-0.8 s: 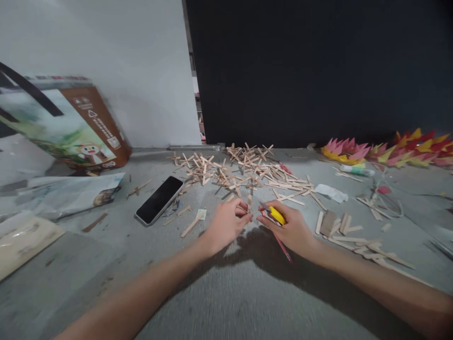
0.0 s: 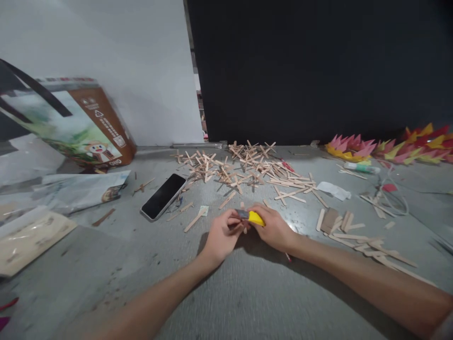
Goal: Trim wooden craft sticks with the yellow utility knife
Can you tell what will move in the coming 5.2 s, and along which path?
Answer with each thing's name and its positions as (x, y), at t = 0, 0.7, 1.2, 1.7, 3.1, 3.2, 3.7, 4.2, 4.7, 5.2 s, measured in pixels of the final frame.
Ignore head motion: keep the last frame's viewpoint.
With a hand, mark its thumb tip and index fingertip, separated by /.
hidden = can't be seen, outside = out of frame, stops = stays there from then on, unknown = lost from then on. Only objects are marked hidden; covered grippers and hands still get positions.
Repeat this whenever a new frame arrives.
yellow utility knife: (253, 217) (251, 214) (249, 215) (244, 213) (262, 203) (260, 203) (260, 203) (261, 204) (255, 211) (254, 213)
wooden craft stick: (242, 208) (228, 203) (227, 203) (229, 203) (242, 207) (245, 212) (244, 216) (245, 219) (231, 204) (230, 204)
red pencil: (287, 255) hidden hidden hidden (280, 247) (281, 249) (281, 249) (281, 248) (283, 254) (274, 236)
left hand: (248, 222)/(243, 223) (236, 209)/(230, 212) (235, 210)/(233, 214) (234, 212)/(232, 217) (242, 215)/(242, 217) (245, 218)/(245, 222) (246, 221)/(246, 218) (246, 222)/(245, 235) (235, 208)/(237, 211) (234, 208)/(237, 213)
right hand: (250, 218)/(246, 216) (251, 217)/(246, 211) (251, 220)/(239, 208) (255, 227)/(238, 210) (248, 210)/(250, 206) (248, 210)/(250, 208) (250, 209)/(256, 215) (250, 208)/(252, 213) (255, 213)/(247, 201) (255, 217)/(244, 203)

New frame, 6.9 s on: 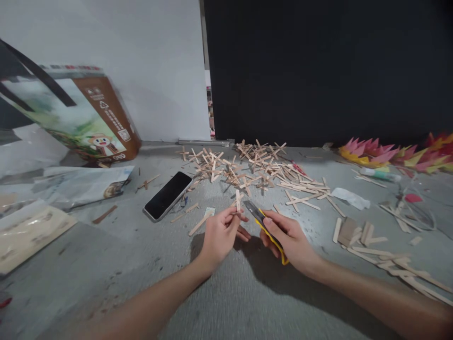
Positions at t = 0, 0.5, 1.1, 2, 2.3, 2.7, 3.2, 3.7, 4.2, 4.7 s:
yellow utility knife: (263, 225) (264, 228) (263, 226) (261, 228) (265, 227) (265, 232) (263, 237) (263, 228) (256, 225) (256, 228)
wooden craft stick: (239, 204) (256, 214) (257, 213) (259, 213) (251, 210) (253, 211) (253, 214) (253, 213) (254, 214) (248, 210)
red pencil: (290, 247) (301, 269) (303, 271) hidden hidden (273, 208) (274, 209) hidden hidden hidden
left hand: (246, 211)/(246, 215) (261, 232)/(259, 233) (261, 233)/(258, 237) (263, 235)/(257, 240) (256, 230)/(254, 224) (262, 232)/(259, 224) (261, 231)/(257, 228) (258, 234)/(257, 230) (258, 235)/(258, 239) (255, 232)/(253, 223)
right hand: (264, 219)/(253, 221) (261, 226)/(254, 222) (266, 226)/(256, 222) (263, 229)/(258, 223) (269, 230)/(258, 223) (268, 226)/(252, 216) (272, 231)/(250, 221) (264, 227)/(252, 223) (261, 227)/(253, 223) (261, 229)/(252, 224)

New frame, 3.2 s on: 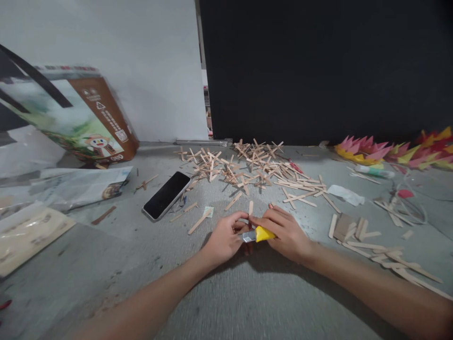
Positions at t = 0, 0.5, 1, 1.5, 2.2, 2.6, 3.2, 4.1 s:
yellow utility knife: (261, 234) (261, 226) (254, 223) (254, 226) (261, 220) (257, 217) (255, 212) (264, 198)
wooden craft stick: (251, 212) (251, 211) (252, 212) (246, 208) (241, 204) (239, 204) (241, 202) (244, 206)
red pencil: (271, 207) hidden hidden hidden (297, 265) (294, 256) (292, 252) (288, 241)
left hand: (258, 228)/(255, 225) (256, 231)/(255, 227) (256, 232)/(256, 236) (253, 230)/(251, 221) (249, 216)/(244, 214) (246, 214)/(243, 215) (246, 212)/(243, 216) (249, 214)/(248, 218)
right hand: (270, 228)/(248, 219) (261, 224)/(250, 221) (259, 224)/(251, 220) (259, 227)/(250, 222) (255, 222)/(255, 217) (260, 222)/(253, 213) (260, 217)/(251, 207) (267, 202)/(261, 192)

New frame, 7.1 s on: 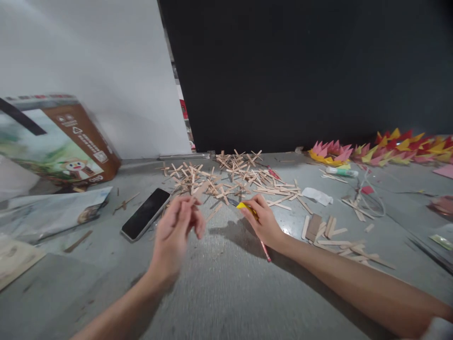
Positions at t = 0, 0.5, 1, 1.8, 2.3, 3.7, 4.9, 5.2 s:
yellow utility knife: (243, 207) (244, 213) (236, 217) (234, 219) (235, 220) (234, 225) (233, 220) (236, 226)
wooden craft stick: hidden (213, 203) (216, 205) (218, 206) (221, 208) (214, 207) stops
red pencil: (263, 247) (265, 254) (255, 233) (249, 215) (247, 213) (247, 211) (251, 211) (251, 210)
right hand: (244, 208)/(240, 206) (239, 220)/(238, 207) (242, 223)/(230, 209) (240, 226)/(228, 210) (239, 223)/(228, 212) (234, 221)/(226, 212) stops

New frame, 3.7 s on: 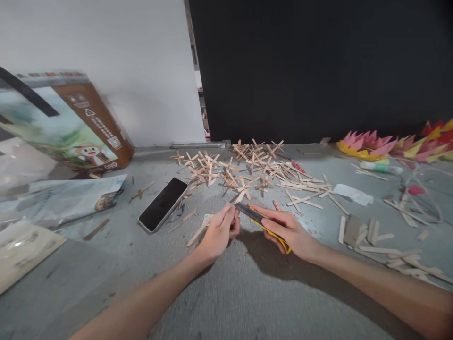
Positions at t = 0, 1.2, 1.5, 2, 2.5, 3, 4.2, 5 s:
yellow utility knife: (260, 222) (260, 217) (264, 223) (264, 230) (261, 216) (259, 238) (256, 228) (260, 212)
wooden craft stick: (238, 201) (239, 200) (239, 201) (237, 200) (233, 198) (259, 218) hidden (238, 199)
left hand: (238, 206)/(235, 221) (238, 211)/(237, 222) (238, 214)/(238, 223) (237, 209)/(236, 223) (235, 202)/(232, 218) (248, 235)/(250, 239) (252, 240)/(250, 248) (239, 205)/(236, 219)
right hand: (263, 218)/(250, 207) (264, 219)/(252, 207) (264, 217)/(254, 207) (260, 219)/(250, 211) (263, 220)/(253, 218) (271, 228)/(257, 223) (260, 230)/(257, 226) (265, 216)/(256, 202)

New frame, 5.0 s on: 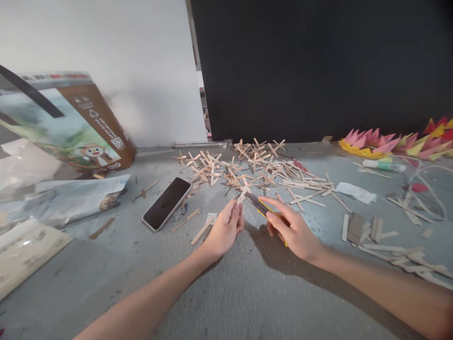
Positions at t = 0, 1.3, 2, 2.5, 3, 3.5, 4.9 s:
yellow utility knife: (263, 211) (262, 215) (263, 215) (263, 216) (263, 230) (265, 229) (260, 210)
red pencil: (279, 198) (283, 206) (279, 206) (276, 206) (279, 208) (276, 206) (276, 200)
right hand: (268, 214)/(259, 200) (271, 218)/(257, 204) (271, 218)/(260, 204) (269, 219)/(260, 206) (261, 223)/(253, 208) (267, 220)/(254, 205) (266, 216)/(255, 203)

